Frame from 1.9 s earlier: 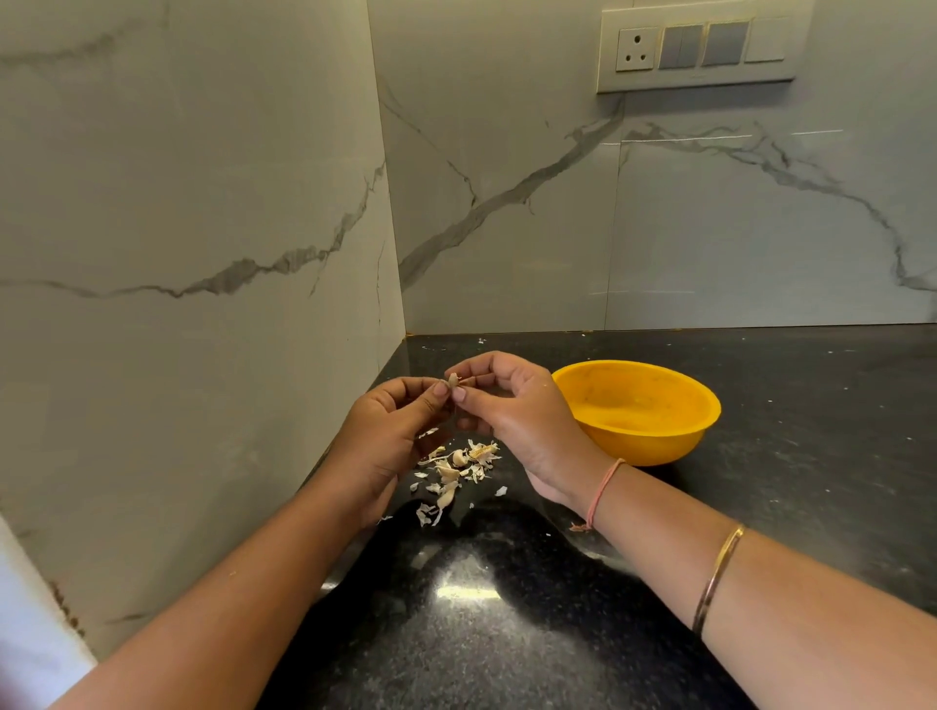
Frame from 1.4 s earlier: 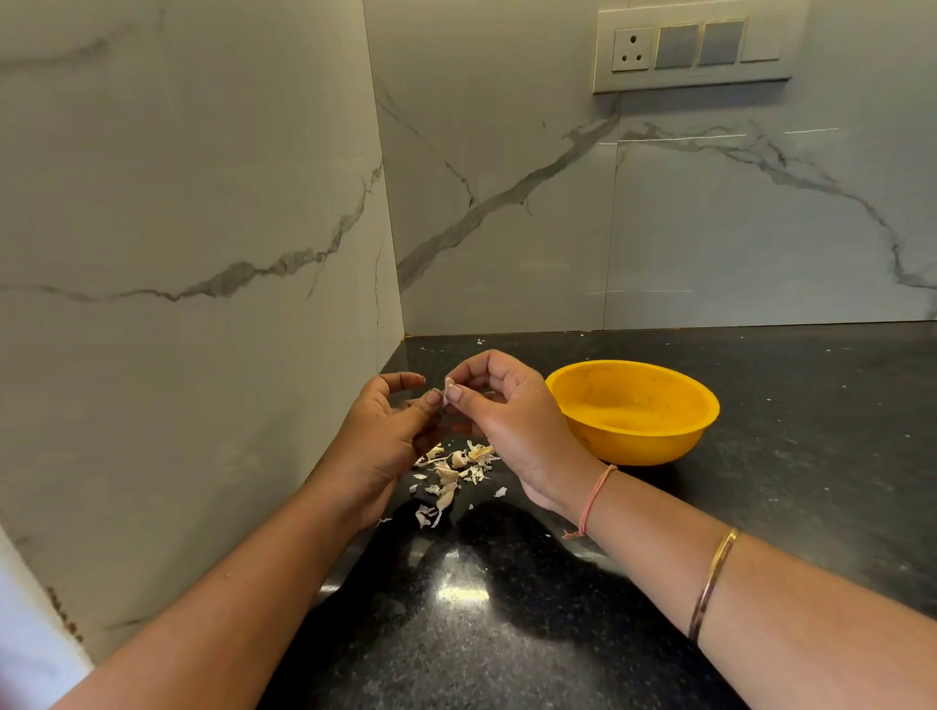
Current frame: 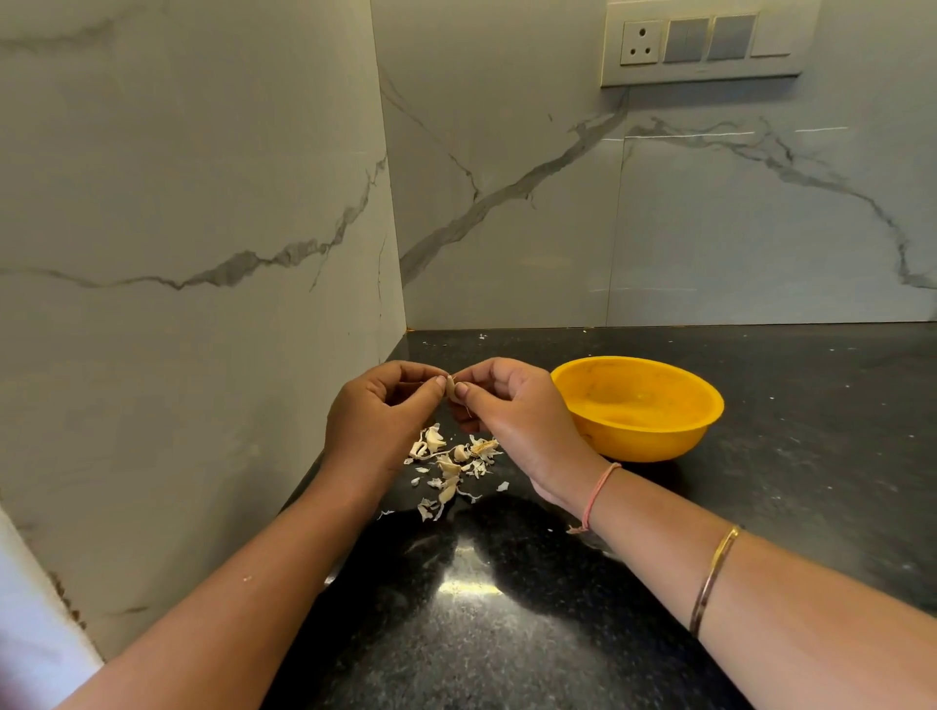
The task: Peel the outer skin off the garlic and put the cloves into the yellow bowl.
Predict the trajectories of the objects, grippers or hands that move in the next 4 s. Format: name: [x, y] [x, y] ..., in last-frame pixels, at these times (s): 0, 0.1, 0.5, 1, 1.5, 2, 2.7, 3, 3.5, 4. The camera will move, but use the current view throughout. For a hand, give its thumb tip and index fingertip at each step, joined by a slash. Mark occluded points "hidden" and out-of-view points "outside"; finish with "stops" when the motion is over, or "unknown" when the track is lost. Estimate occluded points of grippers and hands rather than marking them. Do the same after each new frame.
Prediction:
left hand: [443, 378]/[450, 373] [442, 380]/[447, 377] [436, 387]/[443, 388] [430, 389]/[436, 393] [433, 384]/[442, 379] [436, 388]/[419, 369] [444, 393]/[451, 391] [451, 398]/[459, 392] [443, 396]/[452, 392] [428, 375]/[440, 398]

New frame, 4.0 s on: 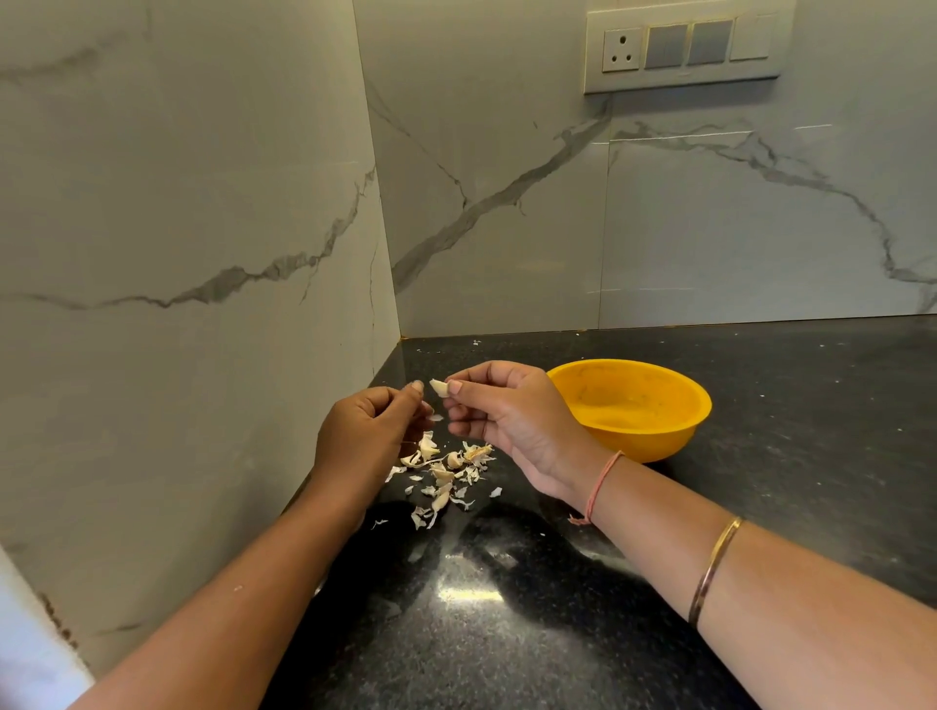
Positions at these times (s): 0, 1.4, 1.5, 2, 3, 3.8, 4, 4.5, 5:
left hand: [419, 384]/[431, 406] [419, 401]/[423, 395] [419, 405]/[427, 388] [430, 400]/[437, 400] [429, 408]/[423, 410] [435, 400]/[440, 398] [433, 401]/[439, 401] [425, 400]/[435, 401] [419, 394]/[423, 420]
right hand: [445, 390]/[441, 389] [451, 387]/[440, 383] [448, 390]/[436, 385] [449, 398]/[435, 391] [447, 391]/[444, 385] [452, 402]/[447, 398] [453, 406]/[447, 408] [440, 404]/[438, 398] [445, 384]/[448, 382]

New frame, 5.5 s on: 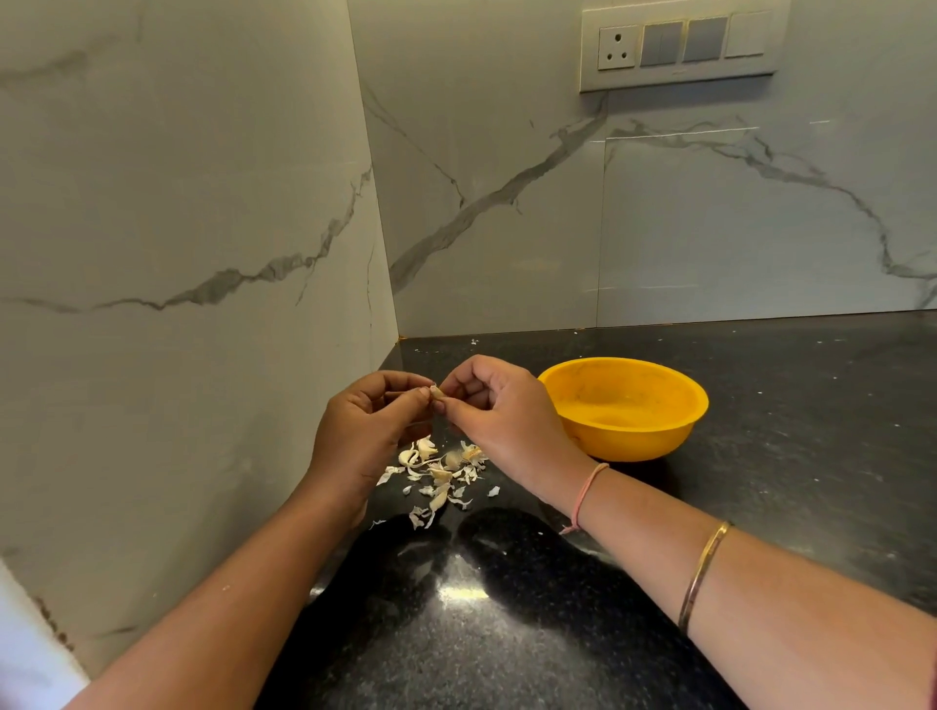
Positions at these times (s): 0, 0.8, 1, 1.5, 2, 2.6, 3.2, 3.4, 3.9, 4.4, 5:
left hand: [425, 390]/[434, 386] [419, 391]/[433, 397] [432, 393]/[438, 396] [433, 398]/[439, 398] [431, 407]/[435, 412] [426, 410]/[434, 415] [427, 396]/[437, 397] [429, 399]/[436, 400] [420, 400]/[421, 412] [424, 393]/[431, 393] [429, 396]/[435, 397]
right hand: [430, 399]/[436, 393] [437, 393]/[440, 386] [440, 393]/[446, 389] [447, 396]/[447, 398] [445, 411]/[442, 414] [437, 409]/[437, 413] [434, 402]/[437, 399] [438, 402]/[440, 403] [438, 393]/[435, 390] [445, 389]/[431, 374] [449, 395]/[438, 383]

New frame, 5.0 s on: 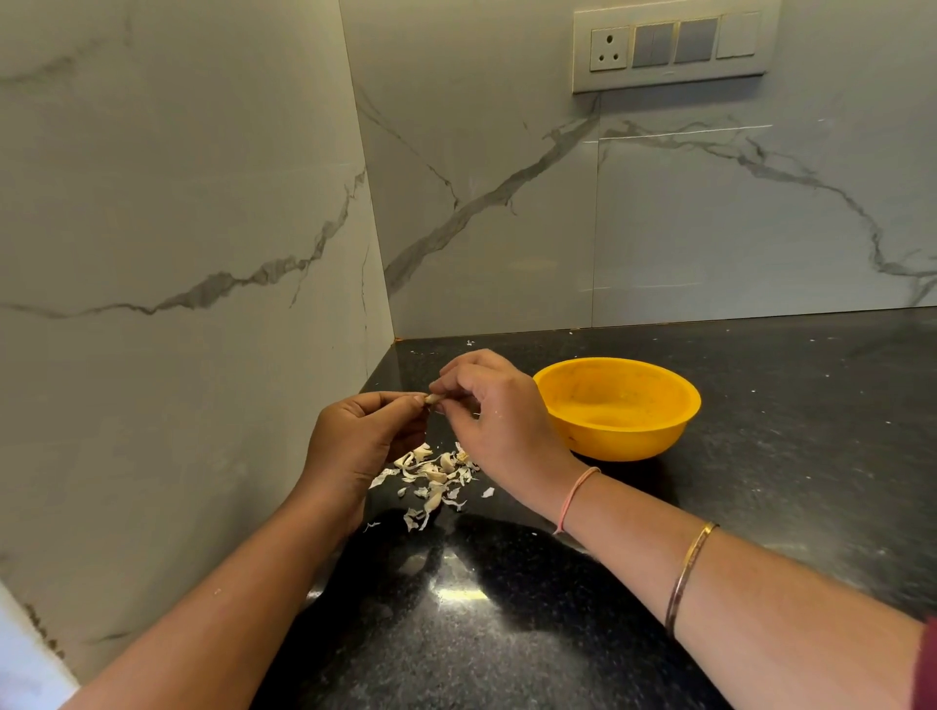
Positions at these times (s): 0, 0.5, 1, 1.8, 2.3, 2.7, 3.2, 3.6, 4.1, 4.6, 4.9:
small garlic clove: [432, 398] [426, 407] [440, 388] [432, 401] [425, 405] [433, 387] [438, 378] [434, 393] [426, 401] stops
left hand: [422, 397]/[428, 399] [425, 406]/[429, 411] [412, 416]/[416, 427] [425, 401]/[430, 405] [421, 407]/[427, 412] [418, 409]/[420, 417] [417, 405]/[410, 416] [424, 391]/[430, 393] [421, 398]/[427, 398] [417, 395]/[423, 399] [413, 398]/[422, 402]
right hand: [443, 396]/[432, 385] [438, 401]/[423, 394] [446, 387]/[435, 382] [441, 403]/[437, 398] [432, 403]/[428, 399] [437, 392]/[431, 386] [439, 388]/[438, 378] [435, 400]/[432, 388] [428, 403]/[426, 390] [424, 403]/[425, 394] [421, 406]/[418, 385]

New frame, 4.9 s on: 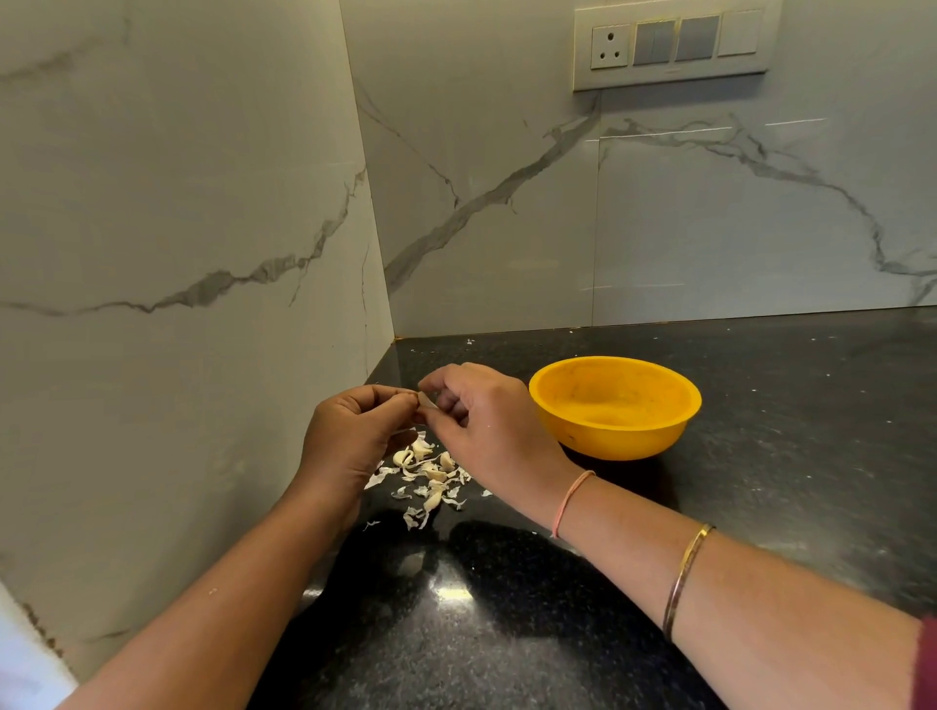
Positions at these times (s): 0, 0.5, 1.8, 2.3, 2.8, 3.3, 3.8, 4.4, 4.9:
small garlic clove: [426, 401] [434, 383] [436, 383] [431, 389] [427, 395] [429, 385] [426, 399] [420, 389] [420, 395]
left hand: [413, 397]/[422, 401] [406, 378]/[410, 403] [397, 387]/[418, 384] [414, 385]/[427, 379] [414, 387]/[420, 381] [380, 356]/[399, 409] [418, 374]/[424, 434] [415, 366]/[420, 418] [418, 367]/[451, 416]
right hand: [420, 405]/[418, 383] [428, 394]/[431, 373] [444, 390]/[435, 368] [439, 392]/[432, 384] [416, 413]/[426, 407] [441, 384]/[439, 424] [427, 377]/[439, 434] [428, 371]/[432, 419] [421, 387]/[419, 414]

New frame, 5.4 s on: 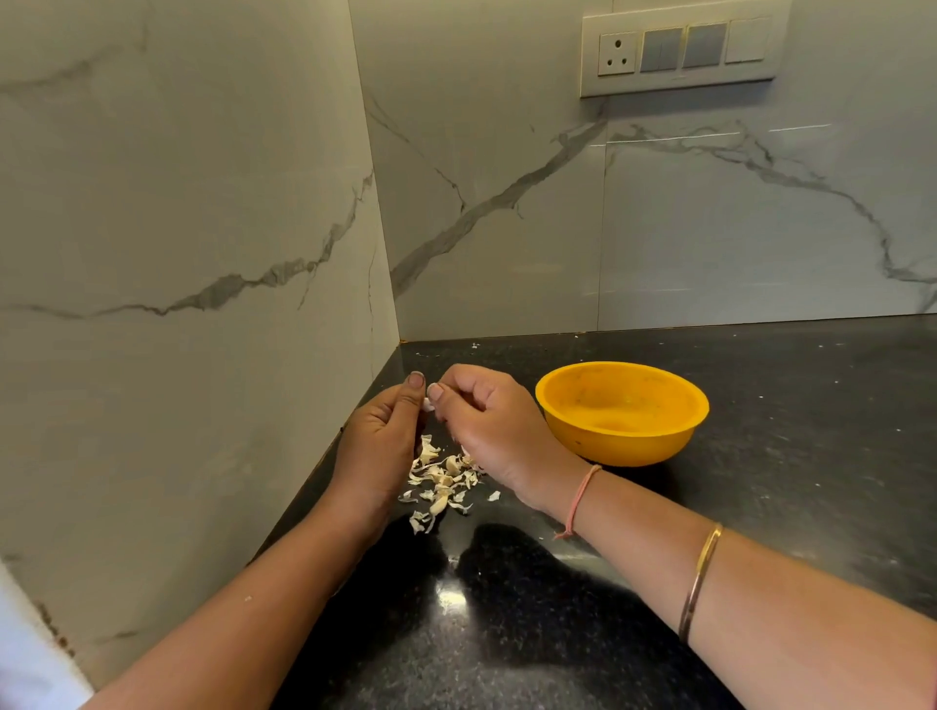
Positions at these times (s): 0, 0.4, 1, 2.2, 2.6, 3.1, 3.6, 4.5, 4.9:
small garlic clove: [427, 403] [415, 402] [420, 401] [441, 388] [436, 393] [433, 401] [441, 406] [437, 404] [432, 411]
left hand: [418, 369]/[445, 419] [410, 387]/[417, 433] [402, 367]/[425, 409] [437, 403]/[439, 402] [426, 398]/[422, 377] [430, 402]/[417, 379] [439, 404]/[435, 389] [428, 400]/[418, 381] [432, 401]/[420, 381]
right hand: [430, 388]/[433, 417] [420, 390]/[435, 427] [448, 406]/[431, 406] [457, 384]/[450, 388] [449, 393]/[443, 393] [435, 408]/[427, 380] [441, 411]/[429, 391] [433, 413]/[419, 386] [433, 422]/[424, 399]

